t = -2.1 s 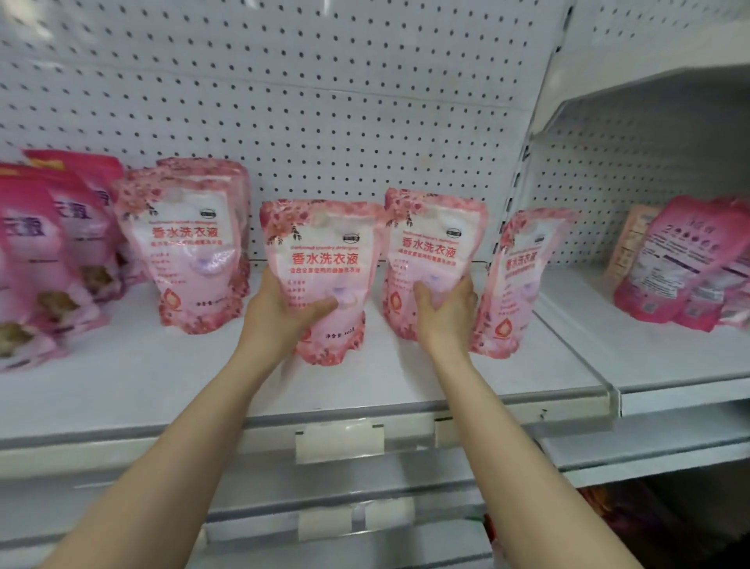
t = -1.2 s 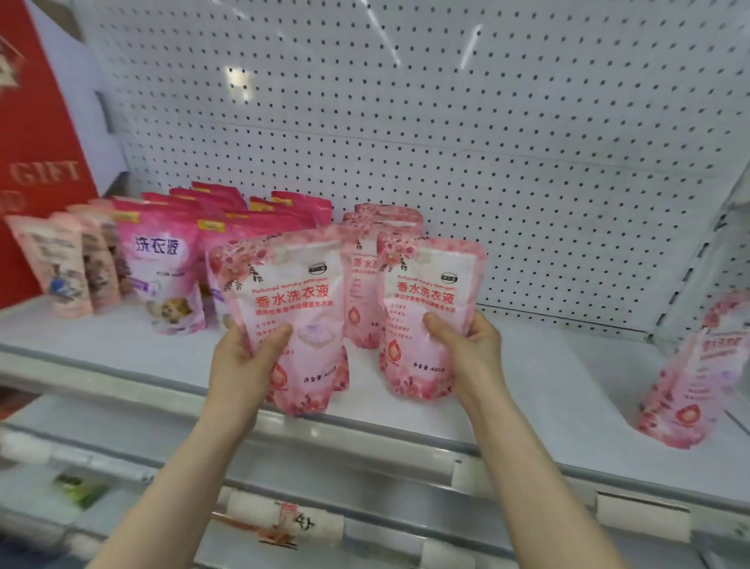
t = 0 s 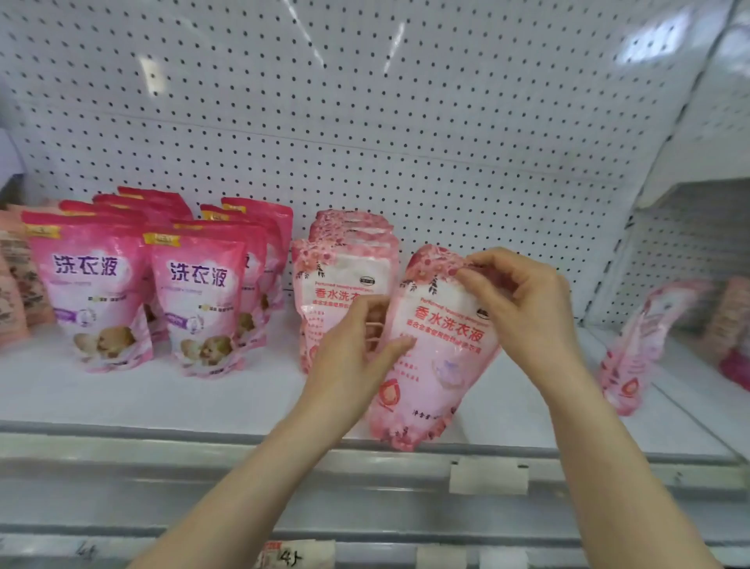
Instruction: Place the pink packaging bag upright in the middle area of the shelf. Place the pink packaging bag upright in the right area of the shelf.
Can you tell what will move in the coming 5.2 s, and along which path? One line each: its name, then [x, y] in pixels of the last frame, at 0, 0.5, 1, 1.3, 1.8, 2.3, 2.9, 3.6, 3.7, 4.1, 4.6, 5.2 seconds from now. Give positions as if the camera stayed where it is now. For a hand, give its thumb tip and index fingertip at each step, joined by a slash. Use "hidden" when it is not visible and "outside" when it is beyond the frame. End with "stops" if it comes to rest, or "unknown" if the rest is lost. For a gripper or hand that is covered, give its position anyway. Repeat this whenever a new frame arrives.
light pink floral detergent pouch: [434, 347] [448, 287] [427, 285] [427, 285] [443, 277] stops
light pink floral detergent pouch: [337, 299] [357, 316] [359, 315] [360, 313] [339, 290] stops
light pink floral detergent pouch: [641, 347] [641, 347] [641, 347] [641, 347] [641, 347] [648, 343] [674, 344] [661, 340] [653, 342] [607, 344] [433, 379] [214, 374]
hot pink detergent pouch with baby picture: outside outside outside outside outside outside outside outside outside [743, 341] [563, 380] [374, 373]
left hand: [410, 338]/[397, 306] [397, 232]/[378, 237] [390, 236]/[370, 252] [391, 236]/[375, 244] [514, 342]/[515, 316] [660, 376]/[619, 349] [677, 368]/[648, 346] [660, 349]/[640, 341] [648, 348]/[636, 343] [598, 358]/[595, 350] [415, 400]/[416, 386] [190, 400]/[197, 379]
right hand: [458, 272]/[458, 275] [451, 234]/[449, 235] [429, 234]/[428, 236] [436, 233]/[435, 229] [607, 398]/[598, 380] outside outside outside/[747, 328] outside/[748, 332] [735, 327]/[737, 319] [556, 358]/[553, 348] [361, 350]/[372, 337]

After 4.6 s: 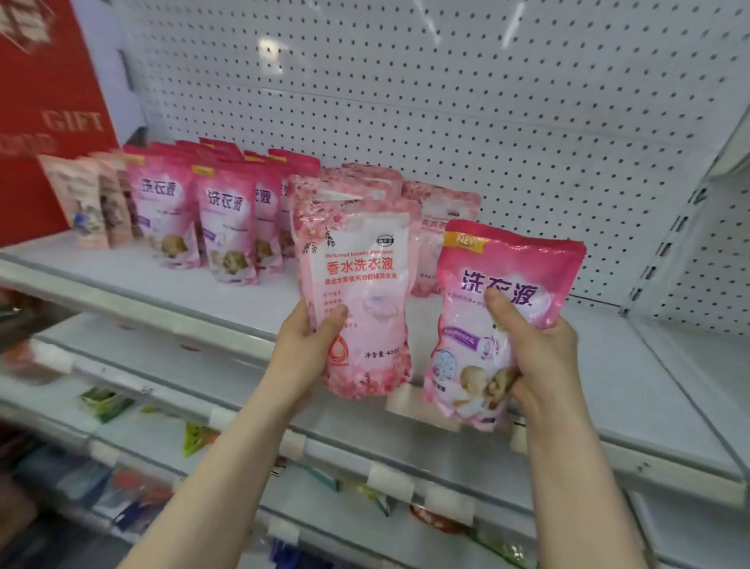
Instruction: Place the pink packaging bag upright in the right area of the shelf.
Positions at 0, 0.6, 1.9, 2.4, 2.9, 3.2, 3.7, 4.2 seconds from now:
light pink floral detergent pouch: [361, 296] [194, 259] [14, 209] [26, 219] [156, 264] [348, 263] [408, 248] [406, 244]
hot pink detergent pouch with baby picture: [495, 324] [317, 284] [107, 212] [125, 220] stops
left hand: [341, 309]/[345, 299] [183, 276]/[191, 263] [22, 227]/[24, 214] [26, 233]/[40, 218] [155, 259]/[182, 253] [301, 194]/[312, 162] [348, 196]/[350, 181] [345, 210]/[354, 182]
right hand: [482, 297]/[495, 294] [304, 260]/[323, 255] [124, 155]/[136, 180] [80, 132]/[102, 119] [207, 204]/[209, 209] [378, 195]/[377, 201] [419, 196]/[418, 202] [437, 205]/[443, 187]

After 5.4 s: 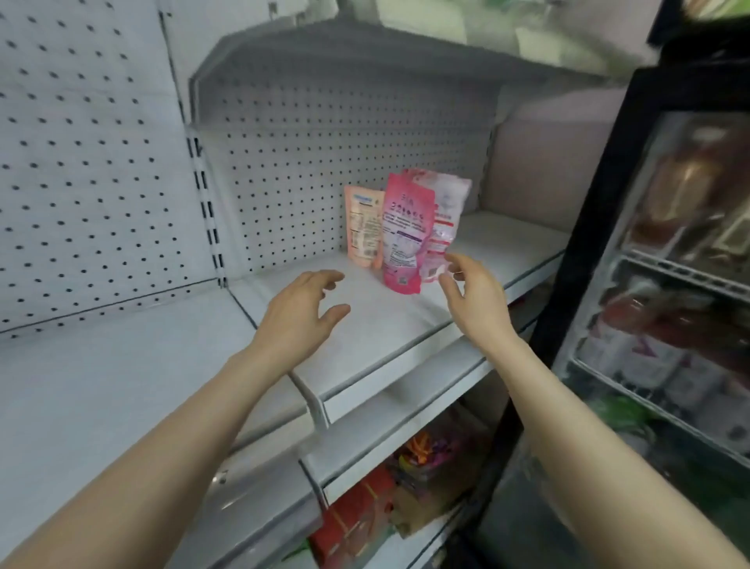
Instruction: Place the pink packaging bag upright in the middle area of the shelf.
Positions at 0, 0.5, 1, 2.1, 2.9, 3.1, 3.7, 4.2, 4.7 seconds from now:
hot pink detergent pouch with baby picture: [405, 233] [403, 234] [375, 239] [348, 272] [215, 393] [22, 543] hidden hidden hidden
light pink floral detergent pouch: [445, 223] [445, 223] [438, 223] [428, 238] [349, 311] [259, 366] outside outside outside
left hand: [347, 307]/[341, 275] [412, 260]/[391, 243] [404, 236]/[385, 232] [359, 266]/[343, 260] [219, 407]/[174, 390] outside unknown
right hand: [443, 276]/[445, 257] [460, 227]/[466, 218] [451, 212]/[442, 226] [421, 229]/[424, 222] [334, 290]/[341, 276] [242, 345]/[250, 323] outside outside unknown

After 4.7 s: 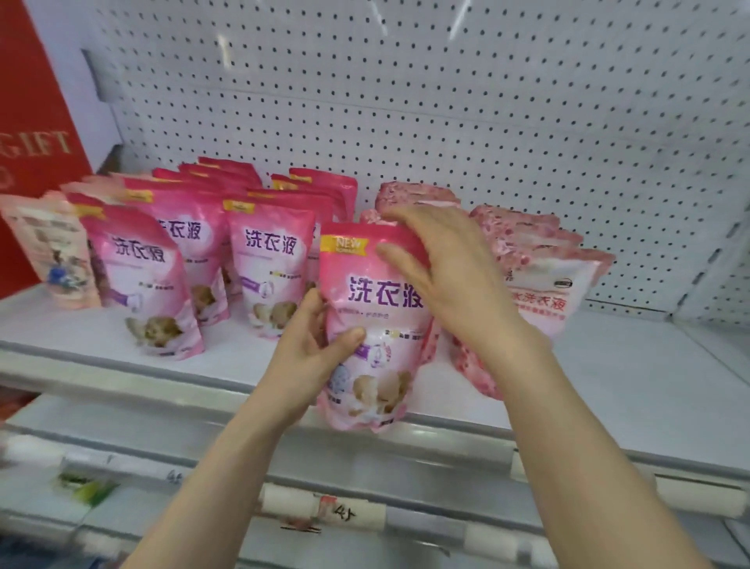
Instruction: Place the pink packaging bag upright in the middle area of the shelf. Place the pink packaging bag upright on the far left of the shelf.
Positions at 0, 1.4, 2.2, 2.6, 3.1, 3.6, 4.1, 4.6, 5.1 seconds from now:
hot pink detergent pouch with baby picture: [143, 279] [157, 286] hidden hidden hidden hidden hidden hidden [155, 270]
hot pink detergent pouch with baby picture: [374, 326] [255, 291] [268, 287] stops
small peach pouch with illustrated woman: outside outside outside outside outside outside outside outside [694, 377]
left hand: [362, 334]/[354, 293] [142, 209]/[154, 190] [556, 420]/[566, 402] outside outside outside outside outside [562, 386]/[556, 356]
right hand: [376, 243]/[383, 218] [245, 214]/[263, 220] [661, 460]/[657, 428] outside outside outside outside outside [728, 327]/[735, 324]

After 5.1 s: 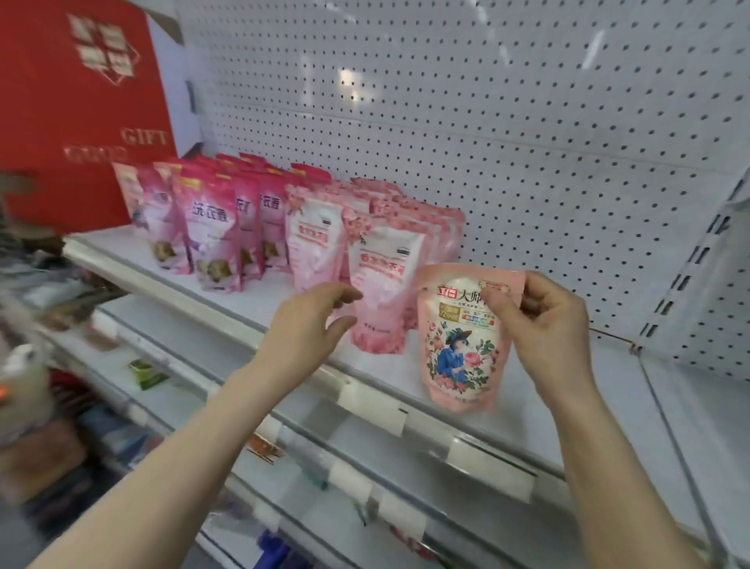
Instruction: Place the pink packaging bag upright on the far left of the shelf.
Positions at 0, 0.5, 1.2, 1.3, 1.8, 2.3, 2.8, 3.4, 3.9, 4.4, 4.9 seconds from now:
hot pink detergent pouch with baby picture: [164, 221] [164, 221] [164, 221] [164, 221] [164, 221] [164, 221] [164, 221] [154, 215] [146, 212] stops
hot pink detergent pouch with baby picture: [212, 231] [212, 231] [212, 231] [212, 231] [212, 231] [212, 231] [212, 231] [200, 229] [198, 227] [198, 227] [185, 223]
small peach pouch with illustrated woman: [464, 337] [217, 279] [79, 213] [80, 205] [89, 196] [98, 201] [41, 170] stops
left hand: [353, 319]/[357, 297] [155, 294]/[161, 274] [71, 225]/[82, 223] [94, 236]/[87, 209] [112, 235]/[102, 204] [108, 237]/[100, 204] [104, 196]/[101, 166] [155, 172]/[149, 176] [173, 168]/[175, 168] [150, 139]/[161, 142] [160, 158]/[159, 175]
right hand: [487, 293]/[489, 289] [239, 243]/[237, 243] [89, 185]/[94, 192] [91, 179]/[100, 185] [104, 174]/[107, 183] [145, 169]/[147, 162] [110, 125]/[113, 123] [188, 171]/[200, 183] [239, 182]/[241, 180] [188, 150]/[194, 157] [189, 164]/[190, 184]

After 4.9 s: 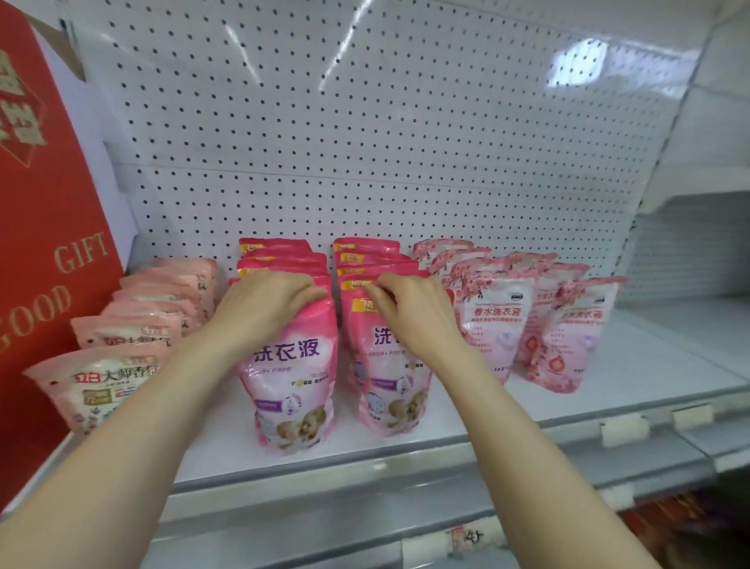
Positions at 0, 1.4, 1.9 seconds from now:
light pink floral detergent pouch: [492, 328] [530, 341] [529, 340]
hot pink detergent pouch with baby picture: [289, 373] [380, 368] [380, 368]
hot pink detergent pouch with baby picture: [393, 361] [441, 341] [441, 341]
light pink floral detergent pouch: [575, 333] [608, 336] [608, 327]
left hand: [327, 287]/[300, 312] [535, 277]/[525, 290] [538, 287]/[529, 295]
right hand: [368, 283]/[382, 308] [575, 286]/[594, 293] [588, 249]/[589, 267]

